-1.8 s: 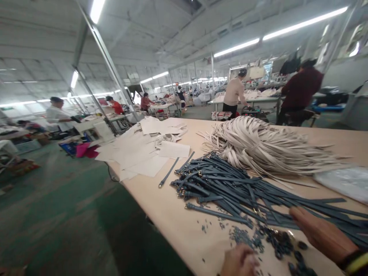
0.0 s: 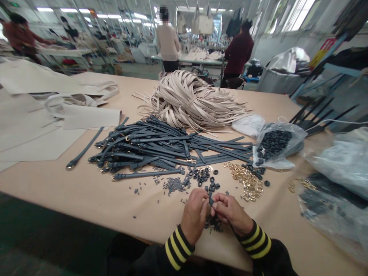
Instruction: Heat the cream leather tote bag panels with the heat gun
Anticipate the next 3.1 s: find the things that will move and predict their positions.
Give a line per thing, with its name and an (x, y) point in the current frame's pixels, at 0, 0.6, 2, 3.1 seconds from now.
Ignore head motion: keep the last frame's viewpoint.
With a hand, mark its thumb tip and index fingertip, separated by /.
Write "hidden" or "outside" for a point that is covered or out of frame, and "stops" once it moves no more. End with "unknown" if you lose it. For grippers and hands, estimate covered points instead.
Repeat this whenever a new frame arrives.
left hand: (208, 200)/(210, 198) (193, 185)/(193, 178) (190, 187)/(188, 192) (199, 191)/(197, 199)
right hand: (212, 202)/(214, 206) (217, 200)/(218, 203) (230, 211)/(225, 208) (218, 204)/(219, 214)

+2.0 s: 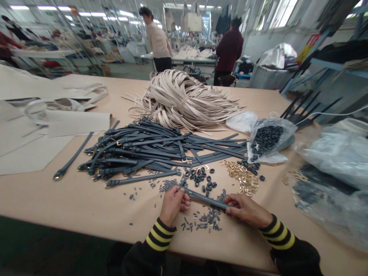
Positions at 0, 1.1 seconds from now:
left hand: (187, 188)/(185, 194) (196, 192)/(194, 200)
right hand: (228, 209)/(223, 206) (216, 203)/(217, 213)

